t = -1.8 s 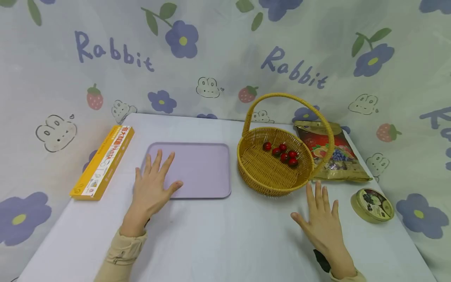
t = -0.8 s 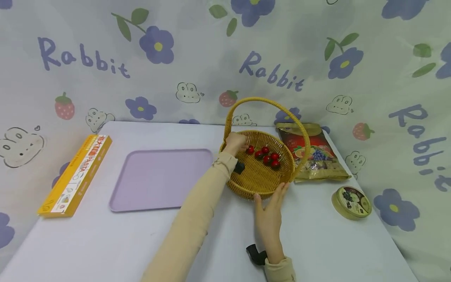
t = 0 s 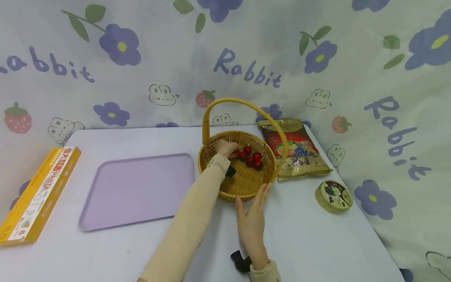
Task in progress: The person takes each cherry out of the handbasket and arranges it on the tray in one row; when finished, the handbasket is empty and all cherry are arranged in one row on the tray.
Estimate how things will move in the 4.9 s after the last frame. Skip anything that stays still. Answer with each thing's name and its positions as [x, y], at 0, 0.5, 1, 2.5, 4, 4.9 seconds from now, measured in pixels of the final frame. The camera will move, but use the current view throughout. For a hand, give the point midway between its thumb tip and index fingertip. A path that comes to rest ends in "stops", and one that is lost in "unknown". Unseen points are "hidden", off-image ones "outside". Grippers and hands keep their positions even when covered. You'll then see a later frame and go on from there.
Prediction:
red cherry: [235, 151] [228, 148] [166, 151] [183, 159] stops
red cherry: [242, 155] [242, 155] [242, 155] [242, 155] [245, 153] [173, 145]
left hand: [233, 146] [228, 144] [167, 148] [216, 135] [238, 147] [166, 141]

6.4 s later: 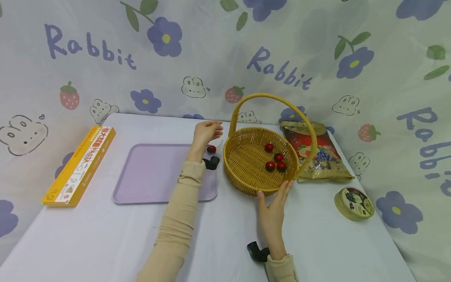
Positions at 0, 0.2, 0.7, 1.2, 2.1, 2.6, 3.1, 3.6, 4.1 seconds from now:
red cherry: [268, 147] [268, 147] [268, 147] [274, 146] [257, 138] [186, 140] [189, 147] stops
left hand: [216, 123] [241, 125] [257, 143] [268, 142] [251, 134] [181, 134] [184, 145] [186, 145] [184, 139]

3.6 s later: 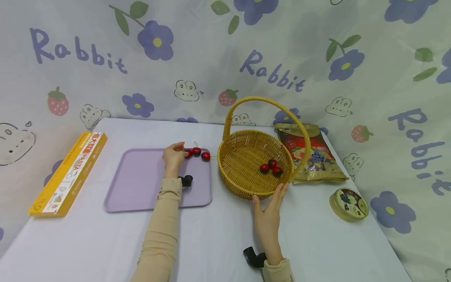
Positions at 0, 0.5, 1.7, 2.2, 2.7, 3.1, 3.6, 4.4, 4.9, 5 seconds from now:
red cherry: [264, 168] [264, 168] [264, 168] [270, 165] [263, 151] [241, 141] [176, 146] [174, 152] stops
left hand: [180, 149] [177, 143] [263, 164] [265, 164] [263, 152] [239, 139] [172, 144] [169, 149] [168, 144] [169, 137]

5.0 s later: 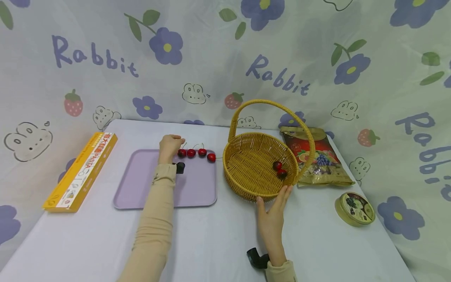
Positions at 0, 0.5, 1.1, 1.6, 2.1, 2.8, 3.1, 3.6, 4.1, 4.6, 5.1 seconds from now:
dark red cherry: [277, 166] [277, 166] [277, 166] [283, 168] [279, 160] [220, 141] [181, 144] [173, 152] stops
left hand: [177, 138] [236, 133] [273, 154] [284, 165] [279, 156] [216, 136] [177, 139] [165, 149] [162, 150] [177, 131] [241, 141]

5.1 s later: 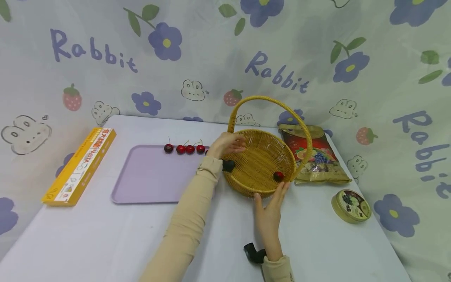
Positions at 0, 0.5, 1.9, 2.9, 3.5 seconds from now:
red cherry: [278, 176] [278, 176] [271, 149] [166, 141] [159, 146]
left hand: [239, 138] [267, 163] [269, 148] [162, 140] [155, 145]

